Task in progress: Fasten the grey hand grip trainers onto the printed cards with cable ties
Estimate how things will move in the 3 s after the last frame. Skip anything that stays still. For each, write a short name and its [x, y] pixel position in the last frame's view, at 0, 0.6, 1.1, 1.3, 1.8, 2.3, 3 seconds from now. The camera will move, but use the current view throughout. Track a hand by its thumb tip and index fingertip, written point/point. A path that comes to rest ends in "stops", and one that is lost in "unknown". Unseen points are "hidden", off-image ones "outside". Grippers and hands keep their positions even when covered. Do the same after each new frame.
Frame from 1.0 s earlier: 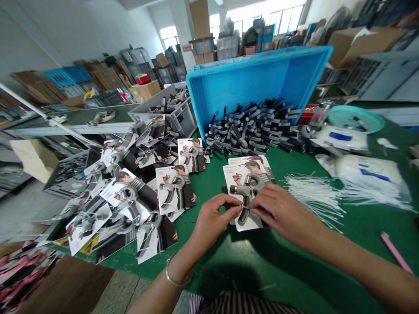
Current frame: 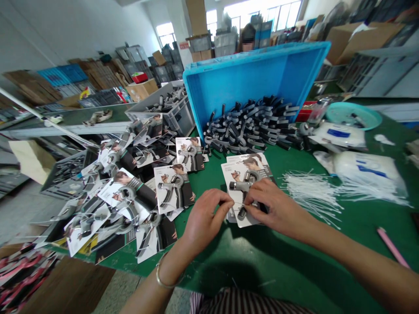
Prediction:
printed card with grey grip trainer attached: [247, 191] [221, 175] [137, 174] stops
printed card: hidden [255, 182] [255, 182] [254, 182] [230, 190] [239, 191] [243, 188]
white cable tie: hidden hidden hidden hidden [280, 167] [226, 174] [234, 169]
left hand: [233, 204]/[233, 207] [199, 192]/[198, 184] [179, 189]/[173, 180] [234, 187]/[227, 177] [219, 192]/[217, 185] [223, 192]/[218, 178] [219, 179]/[219, 181]
right hand: [247, 207]/[246, 208] [273, 208]/[271, 210] [296, 205]/[296, 206] [292, 197]/[294, 200] [275, 165]/[274, 168] [222, 188]/[228, 185] [230, 170]/[228, 172]

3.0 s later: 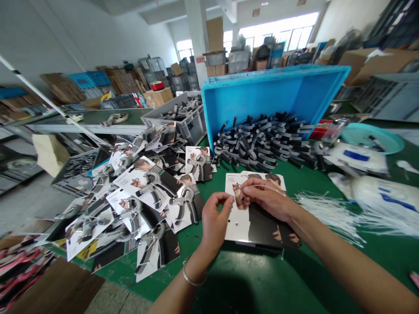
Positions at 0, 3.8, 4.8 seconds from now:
printed card: [258, 211] [249, 210] [243, 234]
left hand: [231, 198]/[230, 199] [217, 213]/[217, 206] [222, 202]/[225, 200]
right hand: [244, 190]/[241, 191] [308, 232]/[310, 233] [235, 199]/[231, 198]

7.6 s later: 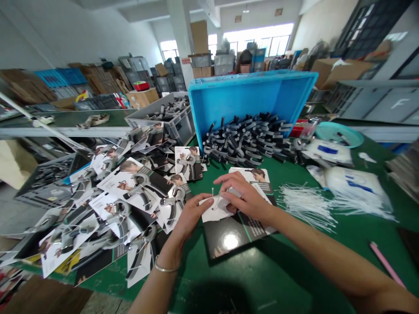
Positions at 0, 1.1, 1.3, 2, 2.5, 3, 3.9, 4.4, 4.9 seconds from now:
printed card: [236, 223] [257, 207] [257, 207] [257, 207] [257, 207] [260, 211] stops
grey hand grip trainer: hidden [277, 165] [274, 169] [256, 190] [259, 206] stops
white cable tie: hidden [259, 205] [259, 205] hidden hidden [258, 200] [258, 196] stops
white cable tie: [213, 195] [259, 225] stops
left hand: [213, 199]/[213, 198] [209, 209]/[204, 201] [233, 201]/[227, 182] [243, 190]/[245, 183] [249, 200]/[249, 195] [251, 190]/[251, 191] [254, 194]/[258, 191] [258, 195]/[261, 194] [257, 197]/[260, 198]
right hand: [227, 193]/[225, 194] [279, 170]/[280, 178] unknown

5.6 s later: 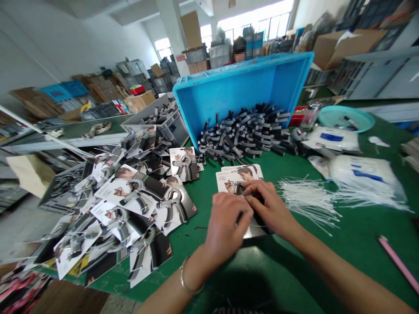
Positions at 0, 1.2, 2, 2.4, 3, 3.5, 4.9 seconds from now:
white cable tie: hidden [233, 213] [237, 216] [236, 214] [247, 224] [230, 221] [246, 223]
left hand: [250, 211]/[251, 213] [229, 216]/[232, 215] [233, 218]/[235, 218] [232, 216]/[234, 217] [230, 215]/[231, 215] [230, 216]/[232, 216] [228, 219]/[230, 220]
right hand: [249, 196]/[245, 196] [237, 213]/[233, 213] [241, 219]/[243, 223] [243, 216]/[241, 217] [263, 227]/[253, 225] [238, 223]/[230, 224] [260, 225]/[254, 222]

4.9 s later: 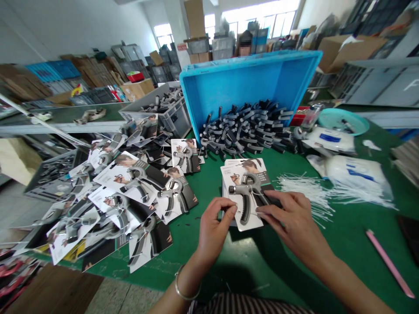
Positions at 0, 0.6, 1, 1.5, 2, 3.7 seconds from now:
printed card: [247, 194] [248, 194] [250, 193] [249, 194] [251, 195] [169, 133]
grey hand grip trainer: [248, 192] [249, 192] [251, 191] [250, 191] [251, 191] [169, 129]
left hand: [235, 207]/[236, 208] [240, 207]/[242, 208] [243, 207]/[245, 208] [245, 210]/[248, 211] [245, 211]/[249, 211] [164, 141]/[169, 135]
right hand: [265, 214]/[258, 211] [255, 209]/[252, 209] [253, 210]/[249, 208] [255, 210]/[249, 207] [253, 210]/[248, 207] [316, 225]/[309, 219]

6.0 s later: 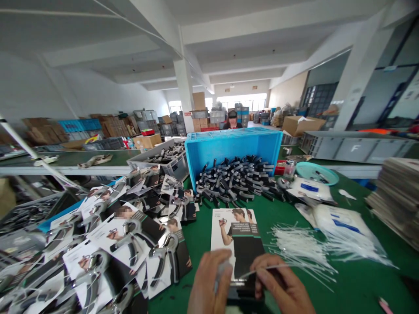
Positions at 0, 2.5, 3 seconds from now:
printed card: [237, 239] [210, 256] [208, 254]
white cable tie: [257, 270] [209, 246] [207, 246]
left hand: [227, 264]/[229, 254] [208, 247]/[210, 239] unknown
right hand: [260, 267]/[255, 272] [211, 245]/[208, 246] [214, 244]/[207, 246]

